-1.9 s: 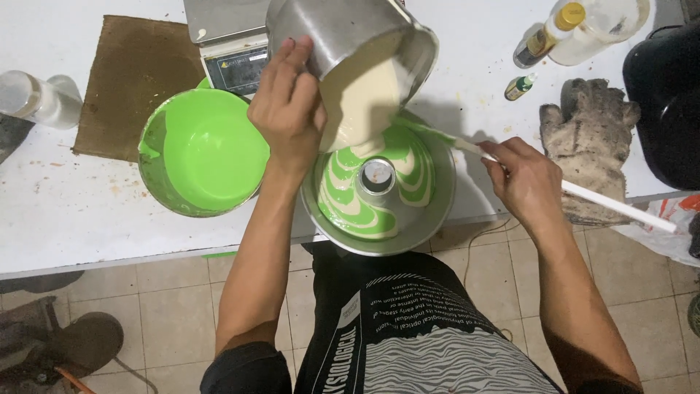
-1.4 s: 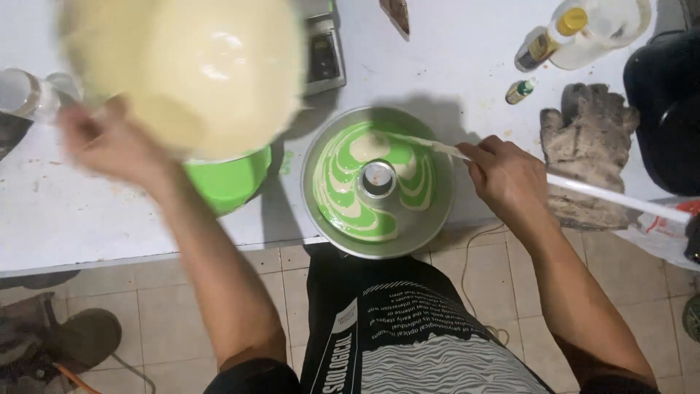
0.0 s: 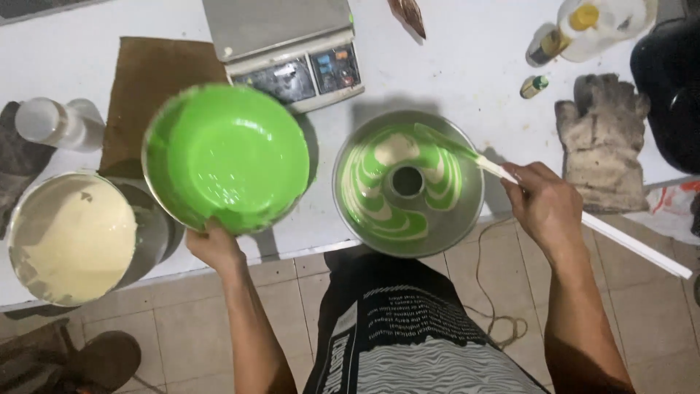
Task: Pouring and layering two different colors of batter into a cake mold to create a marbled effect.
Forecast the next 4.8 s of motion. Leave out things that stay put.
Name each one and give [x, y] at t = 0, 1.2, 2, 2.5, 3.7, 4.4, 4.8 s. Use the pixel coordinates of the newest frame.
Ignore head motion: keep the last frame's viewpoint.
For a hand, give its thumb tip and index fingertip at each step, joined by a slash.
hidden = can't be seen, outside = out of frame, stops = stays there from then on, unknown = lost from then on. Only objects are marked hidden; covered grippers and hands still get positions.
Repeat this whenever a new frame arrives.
steel pot of cream batter: [83, 236] [83, 236] [83, 236] [83, 236] [83, 236] [73, 231] [232, 122]
bowl of green batter: [226, 160] [393, 73] [403, 76] [396, 75] [235, 170] [255, 172] [255, 172]
long white spatula: [552, 201] [559, 195] [562, 197] [562, 190] [549, 191] [540, 203] [548, 203]
left hand: [216, 221]/[208, 208] [303, 97]/[294, 65] [309, 98]/[301, 64] [306, 96]/[297, 65] [239, 219]/[230, 213] [23, 308]/outside [135, 157]/[129, 147]
right hand: [505, 183]/[504, 168] [514, 174]/[512, 160] [517, 177]/[514, 164] [519, 171]/[515, 158] [491, 168]/[483, 159] [491, 184]/[486, 171] [504, 184]/[499, 169]

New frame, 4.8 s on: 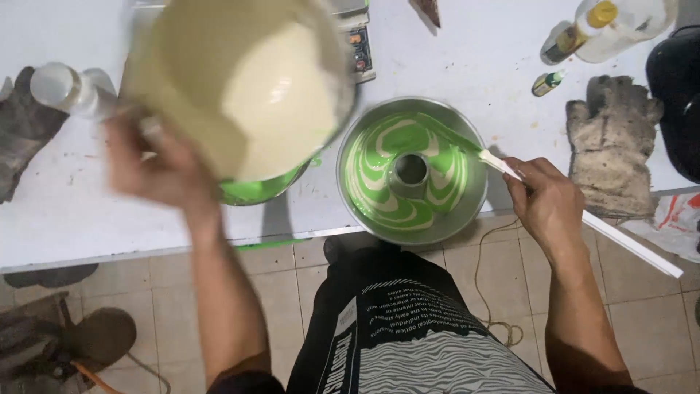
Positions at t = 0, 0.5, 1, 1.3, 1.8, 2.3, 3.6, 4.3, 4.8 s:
steel pot of cream batter: [241, 85] [409, 55] [431, 53] [437, 52] [434, 53] [434, 48] [427, 48] [62, 137] [96, 197]
long white spatula: [552, 197] [559, 208] [553, 205] [555, 207] [553, 207] [555, 206] [575, 189] [553, 186] [547, 196]
left hand: [142, 113]/[137, 102] [350, 66]/[344, 88] [367, 86]/[366, 110] [373, 84]/[371, 109] [378, 78]/[376, 99] [376, 75]/[378, 95] [375, 59]/[371, 81] [32, 232]/[5, 259] [63, 264]/[74, 269]
right hand: [509, 176]/[505, 160] [518, 183]/[514, 169] [515, 181]/[512, 167] [517, 183]/[512, 169] [513, 182]/[510, 168] [515, 182]/[512, 168] [525, 165]/[518, 151] [505, 169]/[495, 155] [506, 176]/[501, 165]

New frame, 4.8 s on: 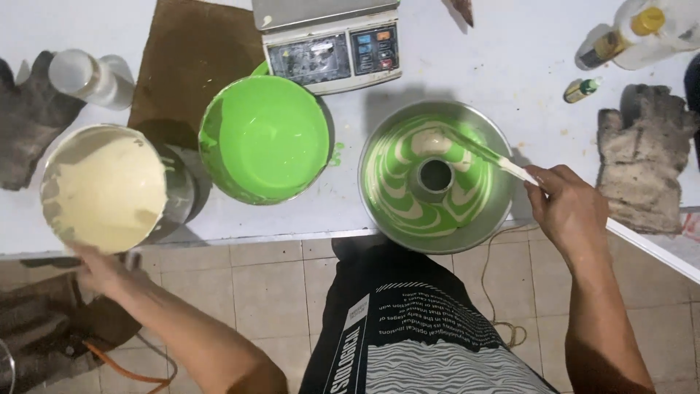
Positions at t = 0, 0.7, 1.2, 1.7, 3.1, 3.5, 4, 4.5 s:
bowl of green batter: [265, 139] [273, 79] [406, 44] [431, 44] [434, 46] [426, 45] [286, 61] [276, 139]
long white spatula: [574, 206] [579, 211] [579, 207] [580, 210] [601, 209] [601, 206] [591, 203] [557, 181]
left hand: [78, 247]/[88, 252] [243, 154]/[227, 144] [328, 81]/[319, 47] [349, 67]/[344, 34] [358, 64]/[353, 32] [359, 73]/[356, 40] [265, 137]/[247, 128] [249, 191]/[254, 190]
right hand: [532, 182]/[528, 170] [535, 185]/[529, 173] [536, 180]/[532, 167] [540, 185]/[538, 169] [561, 182]/[558, 166] [550, 178]/[544, 161] [523, 171]/[515, 163] [532, 174]/[525, 155]

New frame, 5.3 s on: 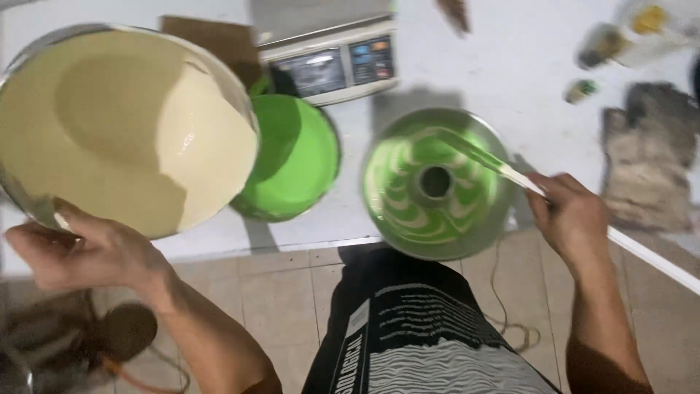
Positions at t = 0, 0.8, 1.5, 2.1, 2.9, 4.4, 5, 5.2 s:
steel pot of cream batter: [126, 134] [472, 48] [469, 60] [472, 62] [482, 66] [491, 65] [483, 71] [424, 66]
long white spatula: [573, 212] [601, 232] [596, 225] [598, 223] [603, 227] [609, 225] [624, 227] [613, 223]
left hand: [55, 211]/[65, 220] [413, 94]/[399, 129] [402, 100]/[412, 93] [400, 95]/[399, 119] [403, 95]/[401, 121] [409, 87]/[407, 109] [409, 83]/[407, 102] [331, 67]/[336, 52]
right hand: [533, 192]/[531, 176] [555, 200]/[550, 188] [552, 196]/[548, 180] [555, 194]/[551, 178] [557, 198]/[554, 181] [561, 194]/[559, 177] [546, 182]/[536, 172] [532, 182]/[522, 172]

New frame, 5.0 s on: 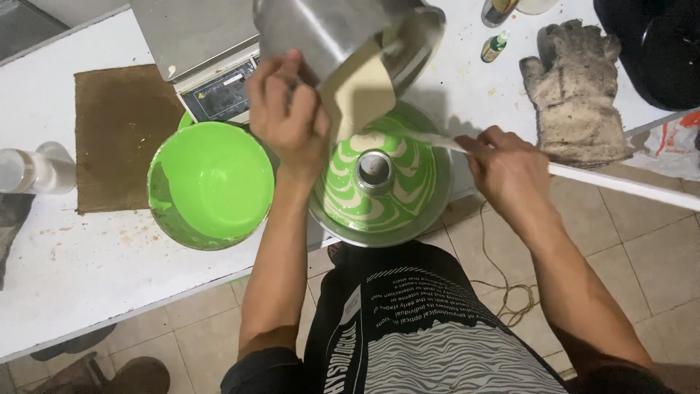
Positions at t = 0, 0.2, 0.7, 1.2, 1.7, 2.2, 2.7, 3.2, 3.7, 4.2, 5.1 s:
steel pot of cream batter: [348, 55] [304, 63] [41, 210] [80, 250] [72, 251] stops
bowl of green batter: [211, 185] [211, 185] [211, 185] [211, 185] [190, 189] [231, 91] [338, 57] [350, 54] [352, 57] [353, 57] [333, 55]
long white spatula: [547, 169] [539, 167] [519, 172] [519, 170] [518, 163] [513, 183] [520, 189] [524, 191] [524, 192] [527, 194] [533, 179]
left hand: [296, 82]/[300, 101] [220, 84]/[214, 69] [19, 290]/[2, 299] [67, 321]/[86, 327] [207, 247]/[185, 234] [180, 130]/[147, 108] [254, 77]/[242, 35] [259, 66]/[247, 25] [261, 69]/[251, 24] [262, 67]/[251, 23] [255, 61]/[233, 22]
right hand: [468, 143]/[459, 137] [459, 147]/[450, 139] [463, 153]/[453, 142] [468, 155]/[460, 143] [468, 154]/[459, 137] [472, 166]/[468, 150] [482, 172]/[480, 155] [487, 173]/[485, 157] [486, 174]/[483, 158] [487, 175]/[485, 159] [494, 158]/[489, 143]

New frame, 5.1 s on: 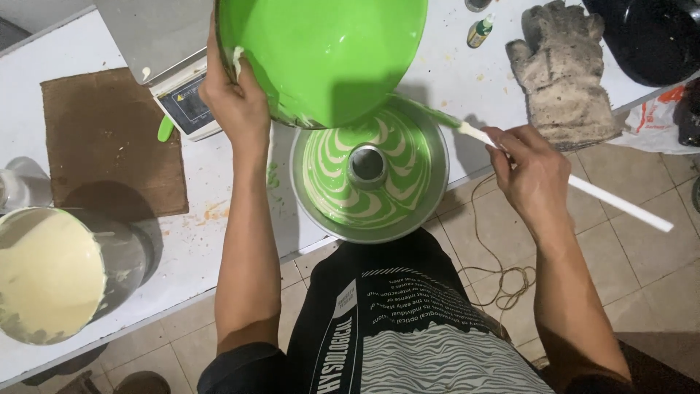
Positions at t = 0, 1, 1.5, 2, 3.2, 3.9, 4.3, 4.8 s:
steel pot of cream batter: [57, 273] [57, 273] [60, 266] [58, 151] [315, 40] [332, 38] [342, 36] [351, 38]
bowl of green batter: [322, 46] [186, 200] [190, 209] stops
long white spatula: [532, 163] [504, 155] [507, 158] [505, 167] [516, 190] [519, 189] [517, 184] [518, 183]
left hand: [237, 57]/[210, 17] [222, 251]/[201, 251] [40, 340]/[16, 340] outside [253, 88]/[258, 50] [277, 89]/[285, 50] [285, 90]/[293, 49] [292, 89]/[300, 46]
right hand: [491, 144]/[485, 130] [460, 142]/[451, 130] [462, 146]/[455, 133] [468, 152]/[462, 137] [473, 166]/[472, 150] [477, 164]/[474, 146] stops

